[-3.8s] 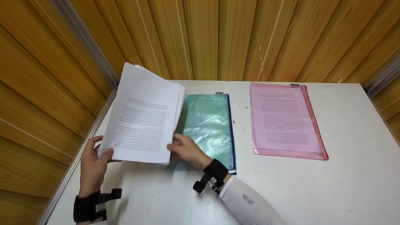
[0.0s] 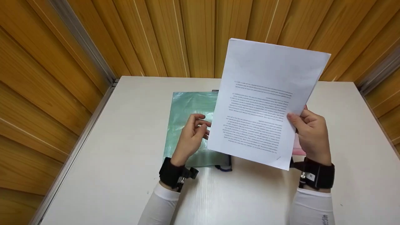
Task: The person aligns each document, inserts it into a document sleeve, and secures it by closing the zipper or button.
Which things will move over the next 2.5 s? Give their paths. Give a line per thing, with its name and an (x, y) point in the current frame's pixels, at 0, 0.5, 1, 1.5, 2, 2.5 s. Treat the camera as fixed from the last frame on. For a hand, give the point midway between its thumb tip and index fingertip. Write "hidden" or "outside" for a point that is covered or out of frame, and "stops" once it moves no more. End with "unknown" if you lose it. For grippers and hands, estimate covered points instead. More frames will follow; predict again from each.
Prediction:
green document sleeve with blue zipper: (198, 129) (198, 129) (191, 132) (184, 133) (183, 134) (180, 135)
left hand: (210, 124) (231, 141) (229, 146) (219, 148) (211, 149) (203, 149)

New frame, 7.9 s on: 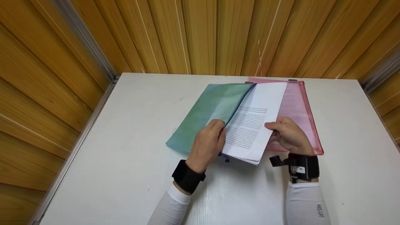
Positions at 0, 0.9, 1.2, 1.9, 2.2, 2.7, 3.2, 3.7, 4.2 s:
stack of printed white papers: (245, 121) (241, 122) (238, 123) (232, 122) (232, 122) (229, 121) stops
green document sleeve with blue zipper: (210, 119) (213, 121) (217, 121) (221, 122) (220, 122) (220, 121) (223, 124) stops
left hand: (227, 131) (232, 135) (234, 135) (238, 138) (237, 137) (239, 138) (241, 141) (235, 139) (237, 139)
right hand: (264, 123) (259, 123) (257, 124) (254, 127) (254, 126) (254, 124) (252, 127) (256, 126) (255, 126)

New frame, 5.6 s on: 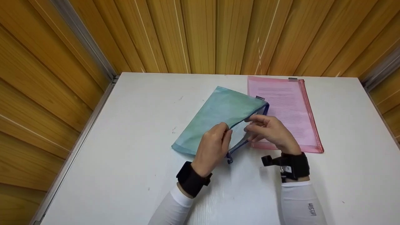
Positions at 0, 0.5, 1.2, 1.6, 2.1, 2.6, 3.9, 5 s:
right hand: (249, 128) (243, 145) (244, 131) (245, 125) (245, 123) (237, 136) (239, 134) (246, 130)

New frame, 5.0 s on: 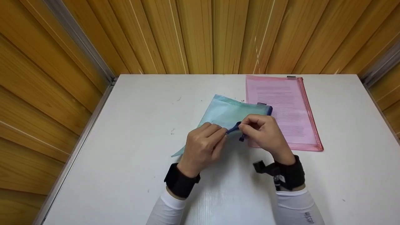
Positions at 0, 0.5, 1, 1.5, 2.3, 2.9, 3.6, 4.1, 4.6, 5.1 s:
right hand: (244, 131) (241, 131) (245, 126) (248, 124) (252, 120) (255, 118) (257, 117) (259, 116) (262, 116) (263, 115)

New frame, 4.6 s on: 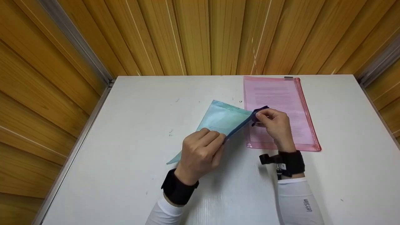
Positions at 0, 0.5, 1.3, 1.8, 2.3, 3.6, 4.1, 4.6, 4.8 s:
right hand: (260, 117) (261, 116) (265, 116) (266, 116) (267, 116) (270, 117) (272, 117) (269, 116) (266, 116)

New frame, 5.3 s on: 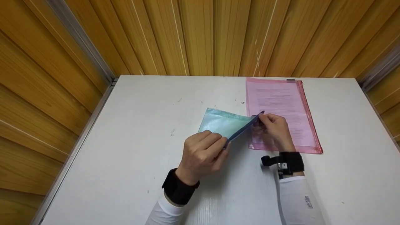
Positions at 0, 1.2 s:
left hand: (230, 145) (238, 145)
right hand: (261, 119) (245, 126)

